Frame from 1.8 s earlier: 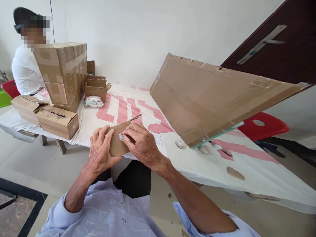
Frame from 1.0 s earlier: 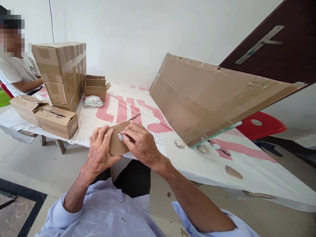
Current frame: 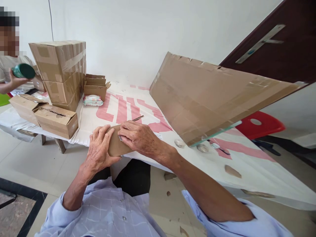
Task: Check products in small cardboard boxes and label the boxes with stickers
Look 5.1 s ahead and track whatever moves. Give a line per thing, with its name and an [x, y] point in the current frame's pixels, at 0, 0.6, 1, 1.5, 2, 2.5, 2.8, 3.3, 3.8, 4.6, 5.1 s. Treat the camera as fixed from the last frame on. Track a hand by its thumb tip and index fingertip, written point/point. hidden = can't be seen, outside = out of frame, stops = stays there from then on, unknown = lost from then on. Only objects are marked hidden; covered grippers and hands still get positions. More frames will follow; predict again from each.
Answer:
small open cardboard box with raised flaps: [118, 140] [118, 142] [118, 142] [118, 141] [119, 143] [118, 141] [120, 138] [115, 128] [118, 126] stops
small white sticker: [120, 138] [122, 139] [122, 139] [122, 138] [122, 140] [121, 139] [129, 133] [175, 128] [159, 137] [155, 138] [154, 136]
left hand: [118, 156]/[116, 130] [119, 156]/[117, 130] [119, 156]/[117, 130] [119, 156]/[116, 130] [119, 159]/[116, 131] [118, 156]/[116, 130] [116, 154]/[114, 129] [114, 144]/[108, 121] [116, 142]/[111, 119] stops
right hand: [121, 134]/[120, 138] [122, 134]/[119, 137] [123, 134]/[117, 136] [123, 133]/[121, 137] [122, 134]/[120, 138] [122, 134]/[120, 140] [131, 130]/[132, 133] [174, 129]/[177, 130] [159, 139]/[159, 139] [156, 139]/[156, 139] [156, 139]/[154, 138]

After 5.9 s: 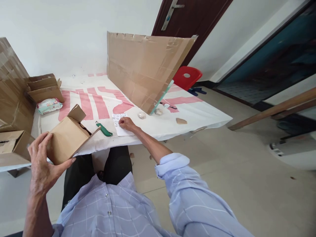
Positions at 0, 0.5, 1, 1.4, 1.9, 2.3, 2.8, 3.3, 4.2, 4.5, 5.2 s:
small open cardboard box with raised flaps: [68, 138] [68, 139] [63, 140] [61, 140] [60, 140] [60, 140] [56, 142] [55, 146] [64, 153] [64, 155] [64, 156]
small white sticker: hidden hidden hidden hidden hidden hidden hidden hidden [81, 145] [74, 153] [76, 155]
left hand: [75, 156]/[55, 133] [74, 156]/[54, 134] [68, 158]/[48, 137] [64, 158]/[45, 137] [63, 157]/[43, 137] [61, 158]/[42, 137] [56, 163]/[35, 141] [41, 171]/[30, 155] [39, 177]/[47, 164] [41, 178]/[49, 164] [42, 178]/[48, 165]
right hand: [122, 125]/[119, 125] [120, 124]/[119, 127] [119, 124]/[117, 126] [118, 124]/[117, 125] [118, 123]/[117, 125] [118, 123]/[117, 125] [119, 125]/[117, 127] [120, 126]/[117, 126] [77, 155]/[72, 144] [74, 156]/[72, 153] [78, 154]/[76, 159]

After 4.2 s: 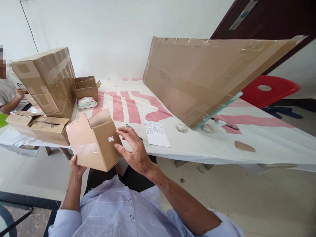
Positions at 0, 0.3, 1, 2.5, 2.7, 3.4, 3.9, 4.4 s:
small white sticker: [111, 139] [115, 142] [116, 144] [135, 143] [155, 139] [163, 128] [157, 128] [156, 128]
left hand: [75, 155]/[81, 147] [76, 156]/[81, 147] [77, 157]/[81, 148] [76, 155]/[80, 146] [76, 154]/[78, 144] [80, 150]/[78, 140] stops
right hand: [116, 144]/[114, 133] [114, 144]/[113, 140] [118, 143]/[115, 147] [139, 142]/[136, 145] [157, 138]/[156, 141] [164, 130]/[163, 131] [158, 129]/[157, 132] [157, 131]/[155, 135]

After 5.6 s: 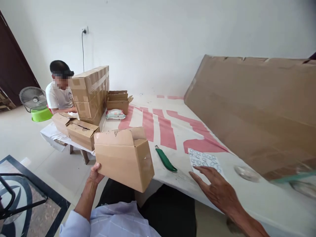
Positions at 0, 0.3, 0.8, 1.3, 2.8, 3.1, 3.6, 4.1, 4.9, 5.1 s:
small open cardboard box with raised flaps: [123, 158] [136, 156] [162, 152] [162, 131] [122, 105] [119, 107] stops
small cardboard box with torn top seam: [83, 133] [83, 133] [83, 133] [83, 133] [83, 133] [83, 133] [83, 133] [92, 134] [125, 142] [132, 151]
left hand: [100, 164]/[108, 158] [111, 163]/[113, 149] [129, 159]/[128, 140] [125, 152]/[126, 148] [127, 117]/[122, 115] [118, 127]/[116, 118] [95, 135]/[90, 127] [86, 128]/[81, 124] [115, 142]/[112, 137] [120, 152]/[119, 143]
right hand: [193, 174]/[191, 171] [165, 179]/[163, 151] [175, 174]/[176, 161] [169, 147]/[176, 134] [167, 158]/[167, 153] [170, 158]/[169, 155] [171, 159]/[172, 156] [171, 159]/[172, 155] [145, 148]/[144, 140] [156, 157]/[154, 149]

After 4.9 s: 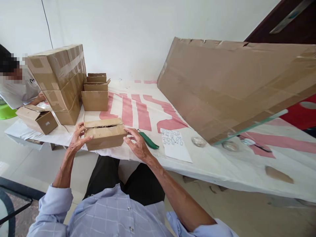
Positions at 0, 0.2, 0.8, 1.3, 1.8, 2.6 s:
small cardboard box with torn top seam: [104, 134] [112, 141] [116, 145] stops
left hand: [93, 136]/[91, 131] [100, 145]/[98, 136] [104, 150]/[102, 135] [104, 153]/[102, 137] [104, 154]/[101, 140] [104, 150]/[101, 135]
right hand: [124, 137]/[122, 129] [133, 143]/[131, 136] [137, 147]/[136, 138] [143, 137]/[145, 137] [138, 139]/[136, 135] [138, 131]/[135, 132]

